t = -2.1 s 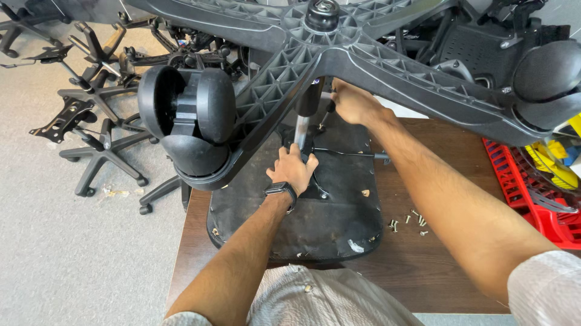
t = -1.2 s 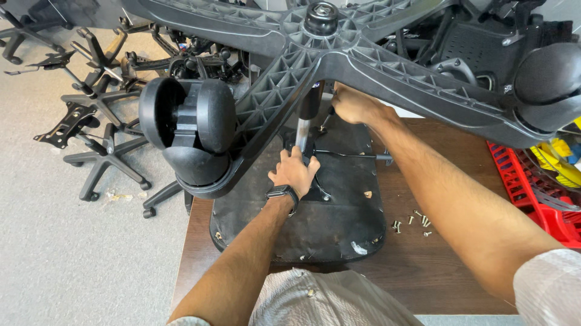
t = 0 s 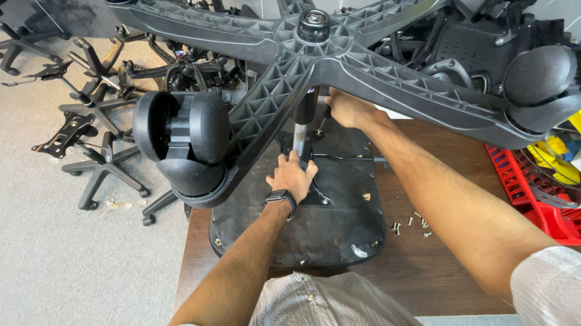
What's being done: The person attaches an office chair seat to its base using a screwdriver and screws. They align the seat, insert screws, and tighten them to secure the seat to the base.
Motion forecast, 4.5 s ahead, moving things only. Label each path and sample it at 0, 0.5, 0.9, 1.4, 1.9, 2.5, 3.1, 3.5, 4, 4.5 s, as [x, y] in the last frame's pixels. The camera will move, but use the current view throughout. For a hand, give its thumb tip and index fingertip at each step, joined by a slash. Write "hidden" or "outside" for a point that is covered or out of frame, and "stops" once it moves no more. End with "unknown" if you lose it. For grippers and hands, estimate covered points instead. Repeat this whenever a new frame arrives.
right hand: [325, 99]/[333, 100] [326, 102]/[335, 98] [329, 103]/[330, 101] [329, 102]/[339, 99] [327, 107]/[335, 93] [327, 94]/[338, 98] [332, 103]/[330, 99] [318, 97]/[326, 89] [321, 95]/[326, 94] [322, 94]/[335, 80]

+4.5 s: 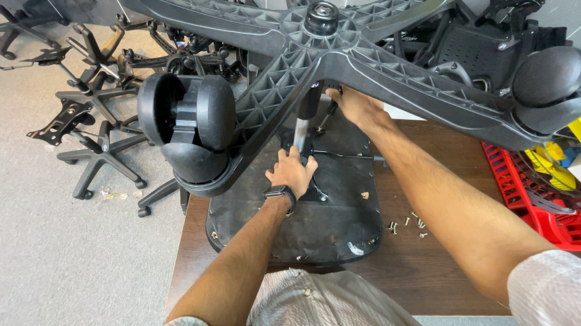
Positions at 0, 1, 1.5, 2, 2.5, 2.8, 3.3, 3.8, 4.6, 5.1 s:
right hand: [326, 91]/[338, 78] [323, 91]/[339, 99] [326, 94]/[341, 90] [342, 103]/[339, 100] [336, 96]/[337, 92] [330, 96]/[338, 98] [329, 99]/[338, 100] [328, 101]/[339, 99] [329, 105]/[336, 95] [329, 104]/[330, 98]

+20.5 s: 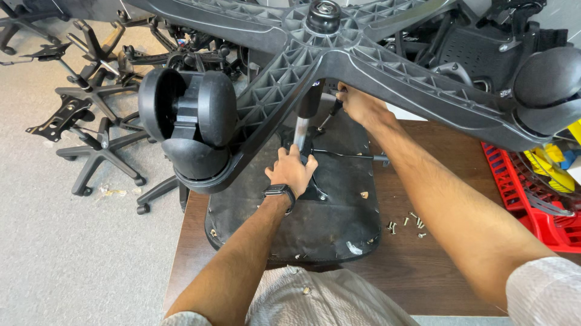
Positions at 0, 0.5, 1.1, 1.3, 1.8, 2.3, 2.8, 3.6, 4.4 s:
left hand: [313, 159]/[297, 155] [313, 159]/[298, 155] [313, 160]/[297, 155] [313, 159]/[298, 156] [341, 142]/[340, 126] [342, 145]/[344, 115] [343, 142]/[345, 109] [343, 144]/[341, 116] [333, 113]/[328, 108]
right hand: [339, 95]/[343, 95] [330, 98]/[341, 89] [348, 99]/[345, 92] [342, 97]/[344, 91] [329, 103]/[341, 97] [340, 102]/[343, 97] [341, 100]/[347, 90] [335, 101]/[340, 93] [341, 107]/[344, 95]

